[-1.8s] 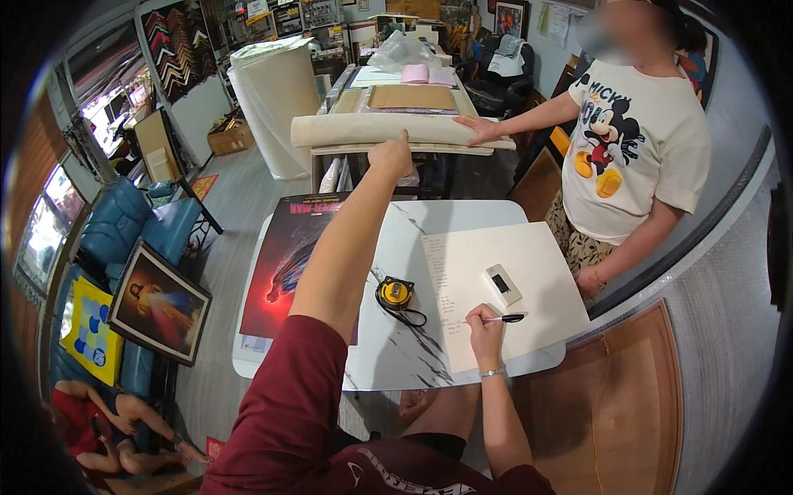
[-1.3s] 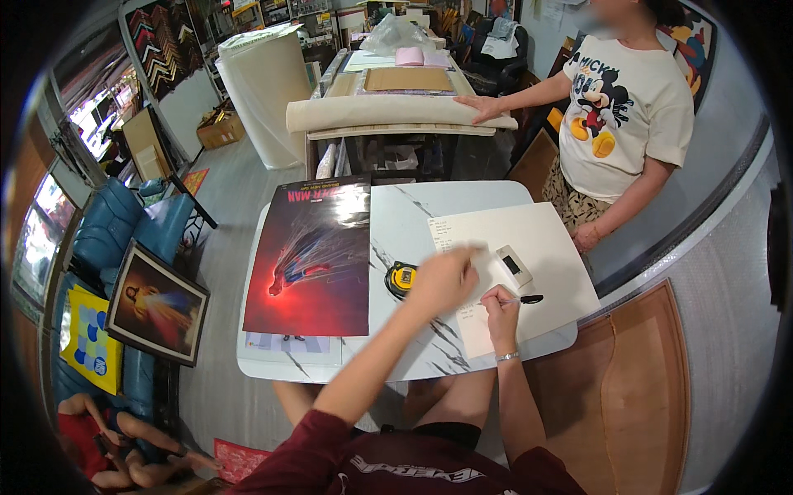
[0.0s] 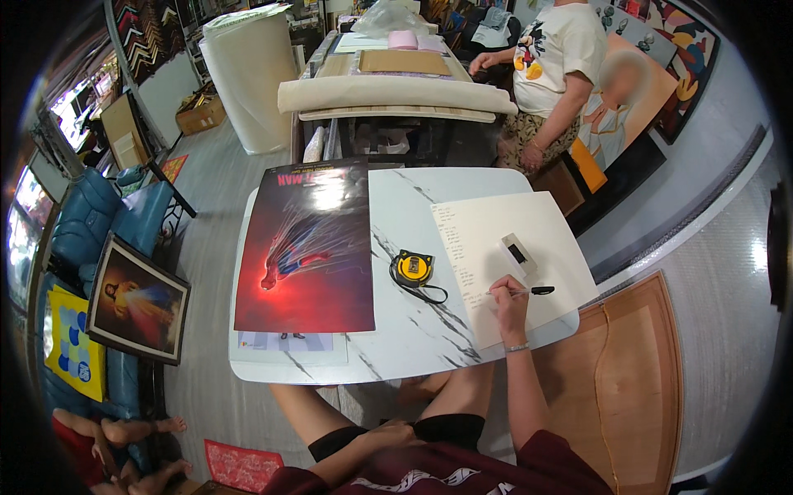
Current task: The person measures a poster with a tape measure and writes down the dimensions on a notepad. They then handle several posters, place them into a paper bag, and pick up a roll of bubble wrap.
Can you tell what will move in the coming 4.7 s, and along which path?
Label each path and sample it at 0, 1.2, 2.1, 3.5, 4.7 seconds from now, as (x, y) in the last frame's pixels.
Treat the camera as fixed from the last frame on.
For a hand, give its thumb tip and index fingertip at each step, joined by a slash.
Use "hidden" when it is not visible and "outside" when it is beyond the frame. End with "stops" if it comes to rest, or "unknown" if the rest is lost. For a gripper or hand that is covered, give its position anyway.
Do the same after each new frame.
left hand: (427, 445)/(411, 445) (455, 427)/(449, 420) (475, 364)/(482, 325) (470, 358)/(481, 329) (472, 366)/(482, 330)

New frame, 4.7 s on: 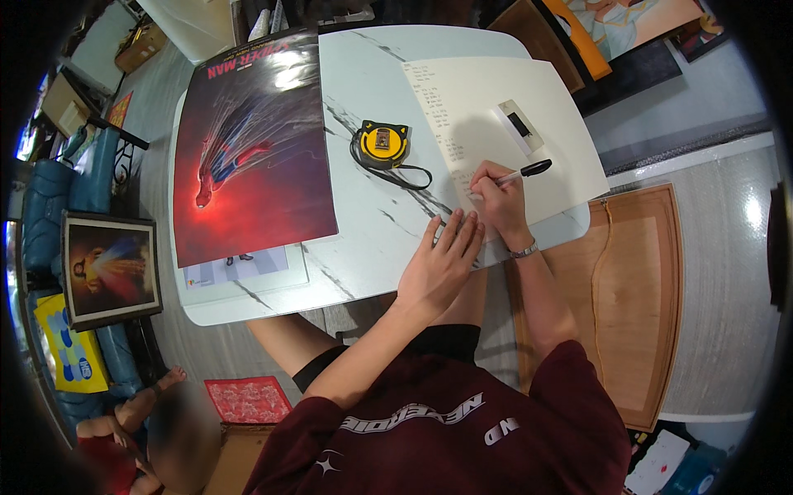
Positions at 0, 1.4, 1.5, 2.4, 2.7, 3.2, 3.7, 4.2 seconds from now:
white marker pen with black cap: (514, 176) (516, 176) (516, 177) (523, 173) (519, 173) (522, 175) (523, 176) (534, 168)
right hand: (479, 183)/(477, 190) (483, 178)/(482, 190) (483, 179)/(482, 190) (489, 179)/(486, 188) (487, 179)/(484, 189) (491, 179)/(488, 189) (492, 179)/(489, 188) (497, 169)/(492, 181)

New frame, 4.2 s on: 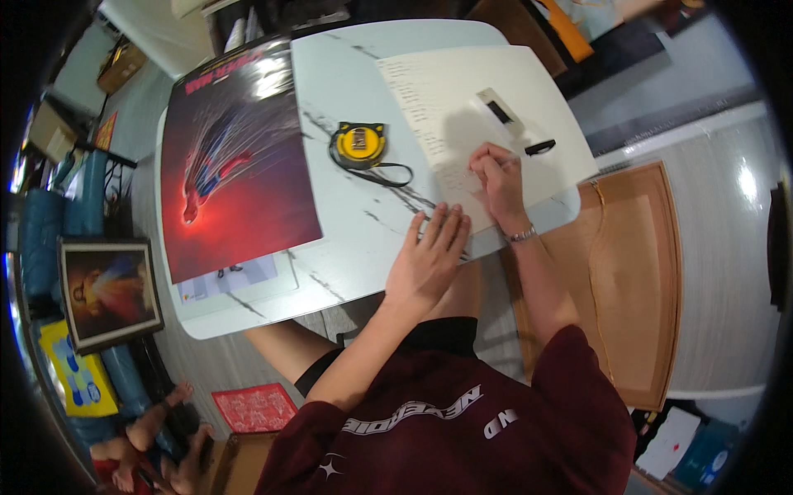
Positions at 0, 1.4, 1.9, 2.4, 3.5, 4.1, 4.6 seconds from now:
white marker pen with black cap: (518, 155) hidden (431, 152) (431, 152) hidden hidden hidden
red Spider-Man poster: (237, 158) (237, 158) (230, 153) (236, 144) (347, 74) stops
caricature print of a man in a suit in clear sleeve: (229, 277) (229, 277) (229, 277) (229, 277) (215, 211) (241, 222) (244, 226)
yellow and black tape measure: (359, 144) (361, 138) (378, 132) (378, 132) hidden hidden hidden
left hand: (457, 265)/(465, 219) (246, 364)/(231, 356) (212, 244)/(188, 227) (200, 244)/(180, 232) (210, 322)/(200, 315) (267, 316)/(282, 317) (263, 295)/(276, 298)
right hand: (480, 159)/(476, 171) (365, 148)/(358, 112) (290, 136)/(324, 128) (305, 120)/(314, 104) (220, 125)/(220, 105) (223, 145)/(227, 126) (235, 139)/(236, 123)

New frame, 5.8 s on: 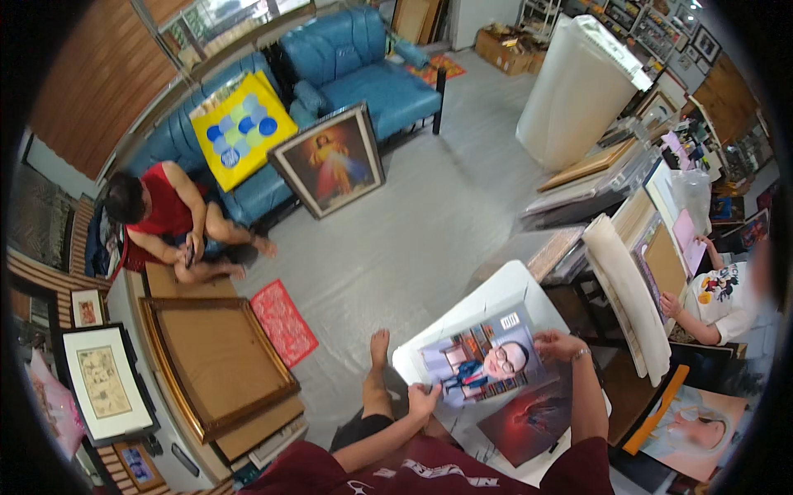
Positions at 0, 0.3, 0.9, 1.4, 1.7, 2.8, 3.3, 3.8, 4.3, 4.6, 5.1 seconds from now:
caricature print of a man in a suit in clear sleeve: (481, 361) (483, 355) (376, 304) (378, 231) (448, 157) (640, 134) (663, 144) (656, 147) (658, 140) (649, 114) (641, 104)
Frankenstein paper bag: (613, 49) (613, 49) (613, 49) (613, 49) (613, 49) (610, 47) (612, 61) (617, 55) (636, 59) (653, 60) (646, 57)
left hand: (439, 383)/(424, 388) (428, 371)/(421, 373) (312, 281)/(305, 274) (324, 194)/(319, 187) (407, 116)/(401, 111) (573, 36)/(565, 41) (575, 36)/(570, 37) (610, 49)/(610, 43) (641, 64)/(639, 66) (652, 48)/(650, 54) (650, 70)/(647, 72)
right hand: (535, 345)/(528, 343) (546, 354)/(538, 350) (453, 353)/(447, 333) (436, 307)/(429, 291) (489, 241)/(485, 228) (631, 143)/(636, 152) (656, 152)/(658, 158) (648, 150)/(650, 158) (659, 154)/(658, 160) (656, 140)/(653, 144) (644, 133)/(639, 134)

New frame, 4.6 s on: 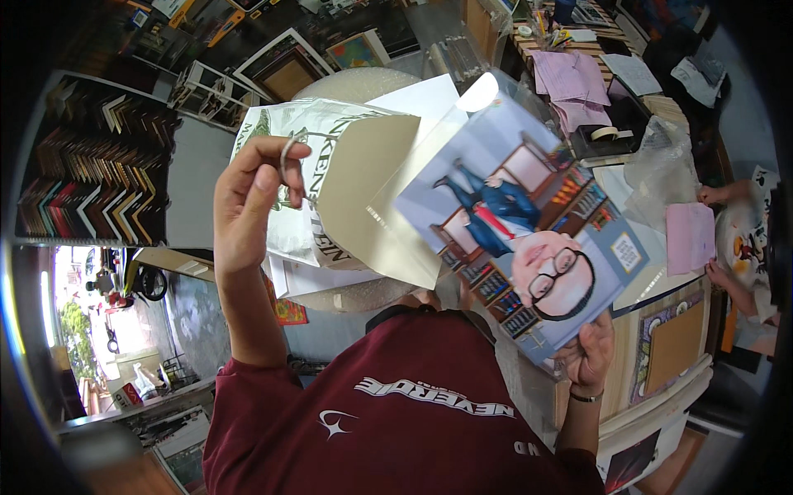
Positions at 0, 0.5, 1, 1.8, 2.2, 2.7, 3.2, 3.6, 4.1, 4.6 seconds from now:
caricature print of a man in a suit in clear sleeve: (520, 229) (481, 238) (427, 210) hidden hidden (358, 175) (358, 175) (358, 175) hidden hidden
Frankenstein paper bag: (335, 186) (320, 169) (301, 170) (316, 161) (316, 163) (343, 179) (343, 184) (356, 186) (377, 180) (364, 190)
large white paper sheets: (428, 105) (428, 105) (428, 105) (428, 105) (428, 105) (428, 105) (466, 213) (368, 280) (380, 281) (361, 284)
left hand: (266, 166)/(302, 154) (384, 208)/(388, 191) (384, 209)/(392, 190) (395, 198)/(396, 176) (386, 183)/(390, 166) (323, 161)/(339, 148) (221, 117)/(261, 100) (286, 104)/(324, 92) (387, 122)/(404, 117) (267, 175)/(261, 175)
right hand: (590, 323)/(585, 291) (552, 301)/(541, 276) (499, 247)/(485, 226) (364, 201)/(369, 204) (357, 198)/(370, 209) (434, 176)/(455, 194) (471, 189)/(474, 178) (457, 221)/(456, 208) (519, 183)/(506, 186) (489, 166)/(484, 168)

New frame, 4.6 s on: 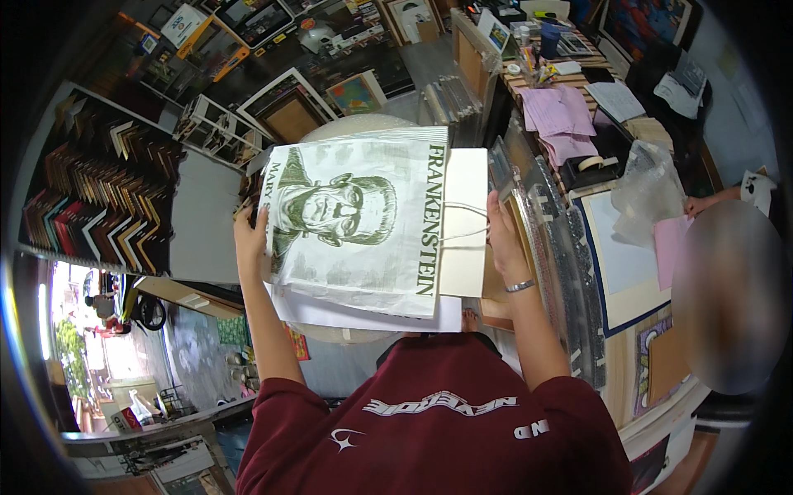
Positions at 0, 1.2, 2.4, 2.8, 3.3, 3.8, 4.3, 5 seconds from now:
large white paper sheets: (365, 317) (340, 306) (380, 315) stops
left hand: (267, 206)/(260, 205) (255, 235)/(258, 236) (211, 425)/(216, 471) (204, 428)/(201, 447) (439, 481)/outside (460, 364)/(456, 358) (438, 364)/(430, 360) (448, 366)/(441, 362)
right hand: (488, 198)/(481, 199) (489, 194)/(503, 183) (529, 358)/(535, 357) (427, 447)/(420, 450) (465, 431)/(463, 432) (515, 439)/(511, 437) (525, 435)/(520, 434) (532, 426)/(528, 424)

